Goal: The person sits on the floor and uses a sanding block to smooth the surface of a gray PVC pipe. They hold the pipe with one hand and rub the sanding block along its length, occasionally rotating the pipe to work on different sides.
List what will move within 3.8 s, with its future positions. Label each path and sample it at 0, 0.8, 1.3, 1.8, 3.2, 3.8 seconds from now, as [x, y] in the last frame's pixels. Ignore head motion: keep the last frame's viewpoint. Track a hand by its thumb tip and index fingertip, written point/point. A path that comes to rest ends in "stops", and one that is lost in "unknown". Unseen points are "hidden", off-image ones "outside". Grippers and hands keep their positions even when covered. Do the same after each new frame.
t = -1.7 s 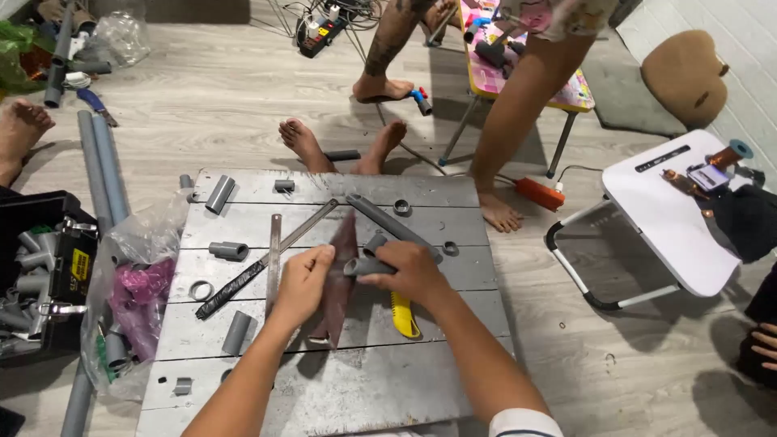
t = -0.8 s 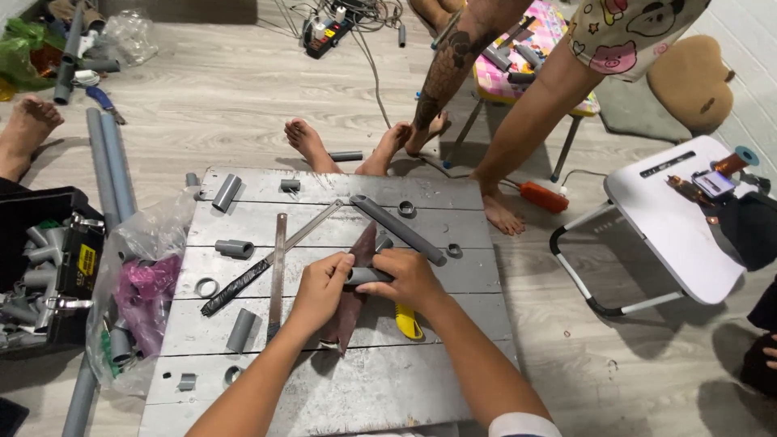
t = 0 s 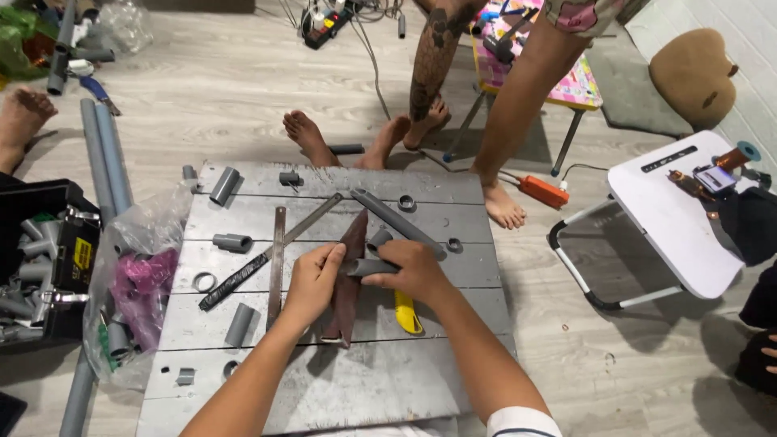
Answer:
dark red sandpaper sheet: [346, 284] [347, 284] [348, 282] [346, 288] [340, 245] [333, 245]
short gray PVC pipe with angled end: [371, 267] [373, 268] [373, 266] [369, 269] [374, 244] [357, 263]
left hand: [337, 248]/[352, 255] [338, 250]/[348, 263] [341, 246]/[342, 277] [338, 251]/[350, 261] [336, 246]/[349, 269] [329, 245]/[331, 287]
right hand: [364, 283]/[380, 261] [365, 281]/[387, 268] [366, 279]/[388, 267] [362, 282]/[384, 269] [367, 255]/[377, 242] [351, 275]/[364, 265]

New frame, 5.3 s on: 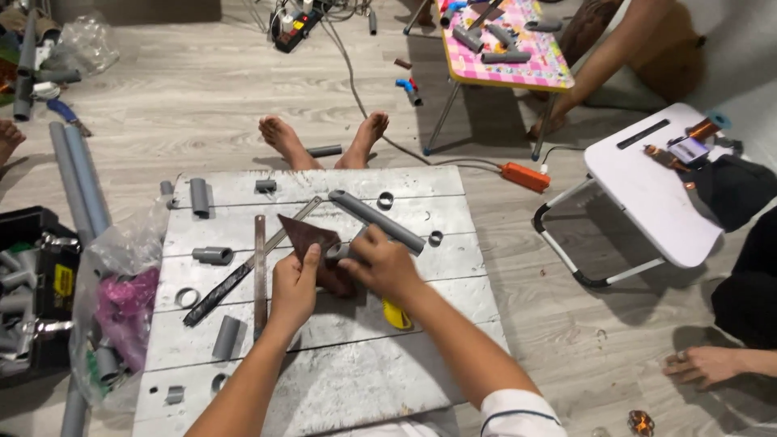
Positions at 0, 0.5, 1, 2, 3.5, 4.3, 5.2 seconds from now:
dark red sandpaper sheet: [316, 248] [318, 247] [296, 250] [332, 241] [324, 234] stops
short gray PVC pipe with angled end: [344, 254] [339, 262] [418, 228] [354, 238] [347, 248] [349, 232] [345, 228]
left hand: [313, 245]/[310, 287] [316, 249]/[312, 289] [279, 243]/[291, 274] [334, 248]/[350, 268] [326, 242]/[341, 266] [325, 241]/[340, 266] [319, 244]/[334, 277]
right hand: [340, 265]/[357, 257] [331, 279]/[348, 268] [427, 209]/[409, 219] [355, 244]/[359, 247] [342, 257]/[345, 258] [345, 231]/[351, 235] [343, 230]/[349, 231]

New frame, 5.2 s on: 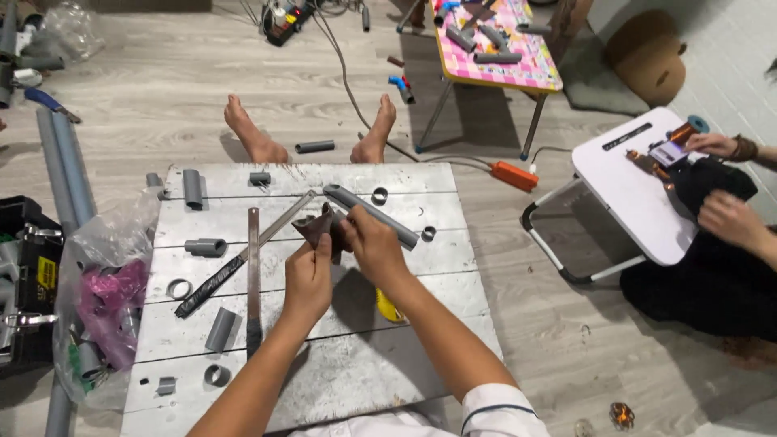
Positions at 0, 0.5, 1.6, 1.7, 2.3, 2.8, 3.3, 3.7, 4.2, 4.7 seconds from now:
dark red sandpaper sheet: [321, 229] [325, 229] [318, 225] [314, 217] [313, 210] [317, 215] [314, 211] [314, 217] [324, 256] [320, 242]
short gray PVC pipe with angled end: [345, 223] [348, 227] [344, 209] [343, 212] [337, 227] [345, 225] [343, 211] [347, 203] [418, 254] [350, 242]
left hand: [320, 237]/[333, 272] [325, 243]/[332, 278] [322, 236]/[341, 272] [315, 228]/[335, 263] [313, 217]/[326, 262] [319, 225]/[337, 257] [314, 225]/[337, 257] [316, 228]/[324, 265] [321, 245]/[328, 246] [322, 247]/[338, 268]
right hand: [343, 225]/[349, 226] [347, 234]/[351, 235] [343, 223]/[348, 225] [330, 247]/[333, 243] [332, 242]/[335, 240] [340, 236]/[345, 235] [343, 214]/[347, 212] [359, 225]/[359, 198] [435, 226]/[407, 243] [345, 253]/[349, 228]

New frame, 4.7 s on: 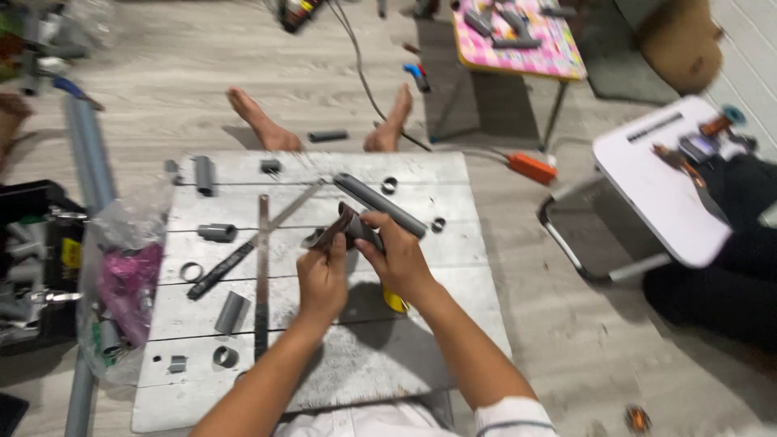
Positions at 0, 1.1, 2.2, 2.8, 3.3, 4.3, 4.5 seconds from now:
dark red sandpaper sheet: [333, 229] [304, 218] [316, 208] [316, 203] [315, 199] [312, 233] [307, 235]
short gray PVC pipe with angled end: [363, 231] [327, 229] hidden hidden [337, 211] [409, 235] [404, 237]
left hand: [335, 235]/[351, 257] [307, 226]/[328, 235] [311, 218]/[331, 228] [312, 212]/[334, 232] [316, 207]/[340, 228] [295, 228]/[304, 224] [304, 233]/[297, 217]
right hand: [357, 242]/[362, 216] [325, 241]/[326, 230] [332, 242]/[326, 226] [333, 241]/[325, 223] [337, 230]/[335, 207] [417, 208]/[392, 216] [413, 214]/[391, 212]

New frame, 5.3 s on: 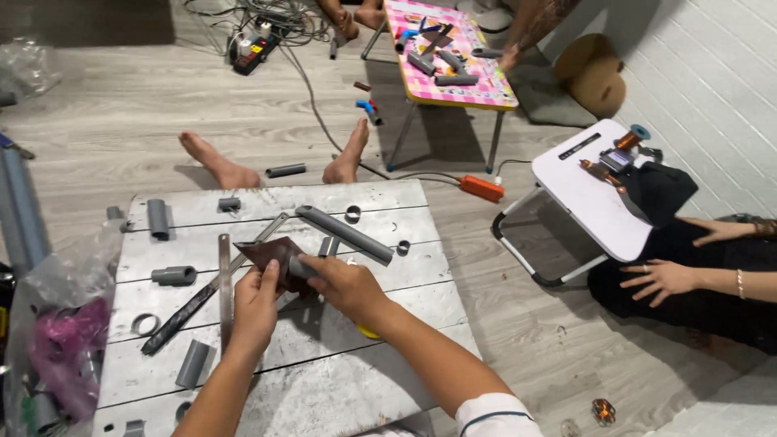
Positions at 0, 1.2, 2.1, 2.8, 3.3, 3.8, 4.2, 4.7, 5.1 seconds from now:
dark red sandpaper sheet: [277, 259] [283, 255] [272, 259] [273, 260] [271, 259] [269, 259] [279, 265] [284, 264] [290, 273]
short gray PVC pipe with angled end: [306, 269] [311, 267] [298, 261] [304, 258] [300, 264] [302, 262] [304, 258] [303, 266] [323, 254]
left hand: [269, 269]/[285, 266] [293, 263]/[293, 270] [266, 256]/[279, 293] [272, 256]/[276, 297] [266, 256]/[273, 300] [268, 257]/[269, 295] [271, 261]/[276, 294] stops
right hand: [310, 279]/[301, 253] [311, 278]/[307, 257] [307, 275]/[303, 257] [313, 274]/[312, 255] [303, 277]/[303, 258] [308, 276]/[308, 256] [310, 269]/[310, 251] [312, 280]/[311, 262] [324, 267]/[323, 250]

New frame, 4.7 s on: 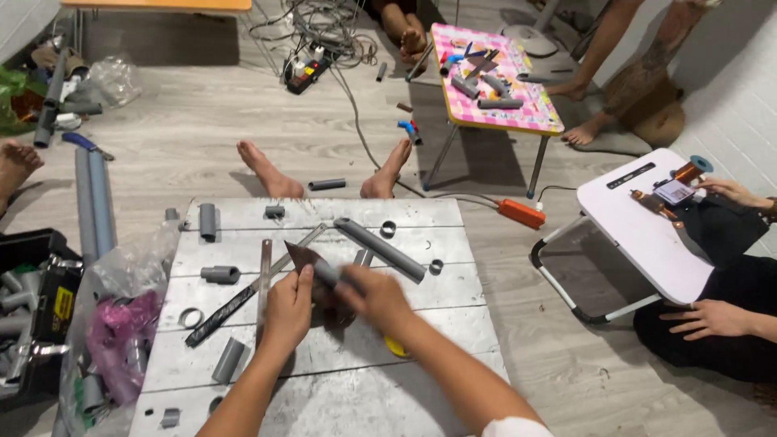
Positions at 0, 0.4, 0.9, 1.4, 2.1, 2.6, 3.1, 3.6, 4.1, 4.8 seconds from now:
dark red sandpaper sheet: [316, 274] [321, 284] [331, 314] [331, 314] [331, 314] [333, 317] [344, 305] [335, 322] [330, 335] [341, 334]
short gray PVC pipe with angled end: [334, 277] [353, 267] [453, 231] [493, 284] [496, 289] [442, 251] [399, 276] [375, 297] [370, 303] [378, 294]
left hand: [305, 268]/[306, 304] [304, 267]/[307, 301] [319, 289]/[307, 258] [146, 360]/[141, 342] [134, 389]/[125, 369] [335, 316]/[322, 285] [333, 331]/[341, 300] [339, 331]/[325, 307] [330, 305]/[335, 298] [320, 308]/[304, 302]
right hand: [341, 291]/[342, 274] [353, 279]/[354, 263] [455, 236]/[451, 233] [492, 288]/[488, 295] [483, 294]/[494, 291] [440, 256]/[434, 255] [385, 284]/[392, 274] [357, 321]/[362, 314] [350, 327]/[360, 321] [365, 318]/[368, 314]

